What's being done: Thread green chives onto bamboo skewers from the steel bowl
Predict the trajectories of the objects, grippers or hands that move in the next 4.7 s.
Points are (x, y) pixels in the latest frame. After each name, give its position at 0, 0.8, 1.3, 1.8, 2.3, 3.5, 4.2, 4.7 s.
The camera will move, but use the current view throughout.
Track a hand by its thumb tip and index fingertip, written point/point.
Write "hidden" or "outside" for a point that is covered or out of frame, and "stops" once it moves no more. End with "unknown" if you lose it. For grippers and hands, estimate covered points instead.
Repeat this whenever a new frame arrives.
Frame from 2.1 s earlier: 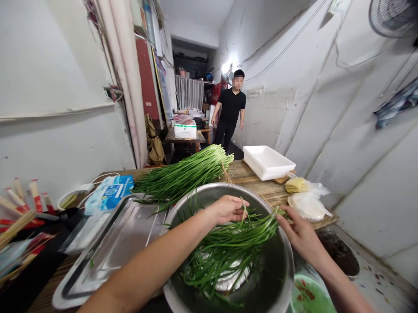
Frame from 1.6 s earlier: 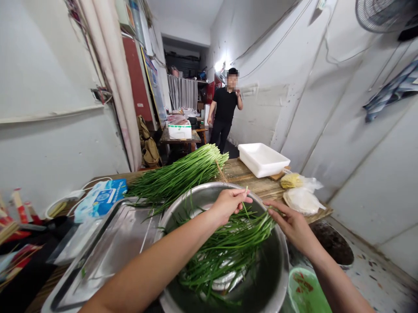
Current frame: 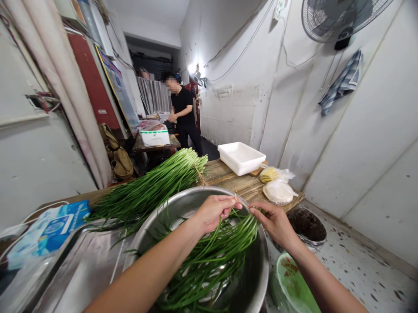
bamboo skewer threaded with green chives: (229, 248) (235, 250) (231, 249) (245, 230) (239, 248) (225, 250) stops
single green chive stalk: hidden hidden (228, 215) hidden hidden (215, 229) (217, 232) (219, 235)
left hand: (239, 202)/(242, 203) (236, 215)/(238, 217) (237, 199)/(241, 198) unknown
right hand: (252, 211)/(248, 210) (267, 228)/(264, 223) (255, 213)/(250, 210) (264, 207)/(257, 201) (259, 217)/(250, 212) (243, 219)/(237, 214) stops

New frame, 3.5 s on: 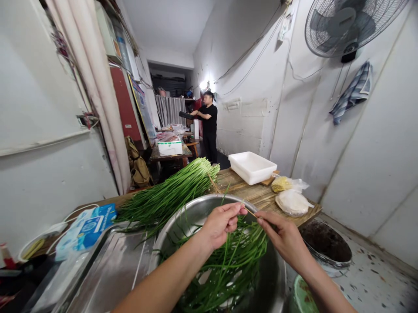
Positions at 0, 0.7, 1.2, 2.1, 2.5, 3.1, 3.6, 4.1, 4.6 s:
bamboo skewer threaded with green chives: (243, 250) (244, 252) (245, 252) (252, 260) (246, 257) (240, 254) (241, 249) (242, 250) (241, 254)
single green chive stalk: hidden hidden hidden hidden (228, 211) (229, 225) (233, 226) (232, 229) (237, 235)
left hand: (242, 206)/(245, 208) (244, 207)/(247, 208) (251, 215)/(254, 218) (247, 220)/(247, 221) (240, 186)/(244, 186) (235, 204)/(238, 200) (240, 206)/(242, 204) (241, 206)/(243, 205) (251, 218)/(253, 225)
right hand: (260, 222)/(253, 218) (262, 224)/(254, 217) (261, 224)/(254, 218) (281, 232)/(278, 230) (272, 225)/(269, 225) (257, 217)/(252, 212) (256, 217)/(251, 213) (257, 218)/(251, 216) (255, 218)/(249, 213)

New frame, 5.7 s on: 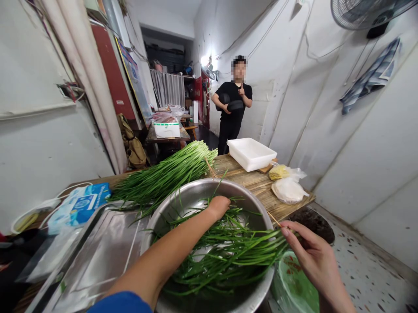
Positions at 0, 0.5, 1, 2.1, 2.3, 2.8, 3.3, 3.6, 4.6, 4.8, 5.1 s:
bamboo skewer threaded with green chives: (250, 250) (245, 246) (241, 242) (242, 244) (242, 244) (243, 245) (243, 245) (243, 244) (245, 244) (245, 244) (240, 247)
single green chive stalk: hidden (234, 207) (235, 215) (236, 219) (236, 219) (237, 219) (236, 219) (236, 220) (238, 220) (239, 220) (238, 227)
left hand: (229, 209)/(230, 209) (242, 200)/(244, 201) (247, 198)/(250, 196) (246, 198)/(251, 199) (247, 198)/(252, 200) (248, 197)/(251, 198) (246, 197)/(249, 200) (246, 197)/(249, 200) (247, 198)/(250, 200) (248, 200)/(251, 202) (255, 209)/(256, 215)
right hand: (283, 233)/(278, 226) (277, 220)/(273, 216) (263, 209)/(258, 206) (263, 211)/(256, 208) (262, 211)/(255, 208) (264, 212)/(258, 208) (264, 213)/(258, 209) (264, 213)/(257, 209) (264, 213)/(257, 208) (264, 214)/(257, 208) (261, 215)/(254, 206)

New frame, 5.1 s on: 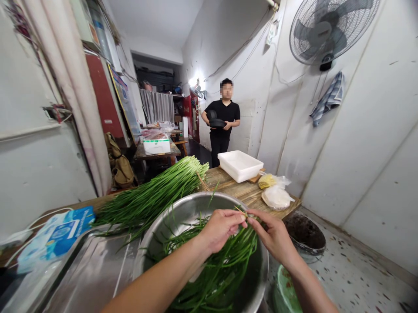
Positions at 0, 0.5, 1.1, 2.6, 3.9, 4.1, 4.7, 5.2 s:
bamboo skewer threaded with green chives: (235, 255) (238, 259) (241, 258) (227, 149) hidden hidden (261, 218) (237, 245)
single green chive stalk: hidden hidden hidden hidden hidden (226, 283) (199, 206) (225, 214)
left hand: (245, 216)/(247, 222) (228, 218)/(232, 217) (224, 222)/(222, 223) (221, 261)/(231, 244) (230, 248)/(229, 243) (229, 263)/(227, 256) (215, 173)/(215, 175) (233, 199)/(234, 194)
right hand: (251, 222)/(245, 214) (270, 233)/(266, 228) (273, 237)/(268, 231) (253, 112)/(249, 111) unknown

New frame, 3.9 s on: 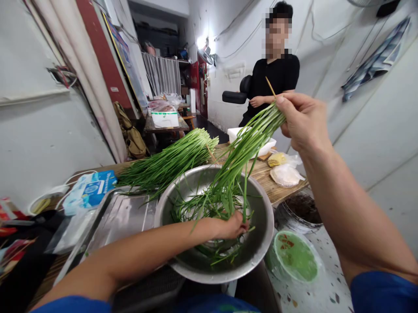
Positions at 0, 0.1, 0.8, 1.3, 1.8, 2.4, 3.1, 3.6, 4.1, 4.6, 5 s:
bamboo skewer threaded with green chives: hidden hidden (275, 187) (245, 210) (241, 211) (241, 211) (244, 219) (242, 216) stops
single green chive stalk: hidden (233, 239) (210, 173) (235, 183) (231, 184) (231, 187) (230, 186) (234, 184) stops
left hand: (237, 213)/(237, 208) (236, 224)/(235, 218) (228, 140)/(227, 143) (245, 169)/(245, 165) (243, 165)/(246, 165) (242, 167)/(247, 169) (238, 168)/(241, 168) stops

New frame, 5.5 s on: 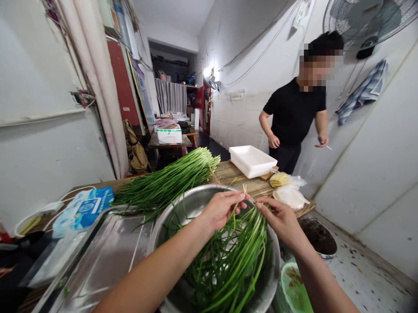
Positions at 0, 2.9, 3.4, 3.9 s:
bamboo skewer threaded with green chives: (247, 248) hidden hidden (281, 237)
left hand: (247, 199)/(249, 198) (224, 204)/(217, 208) (220, 239)/(217, 221) (233, 197)/(229, 199)

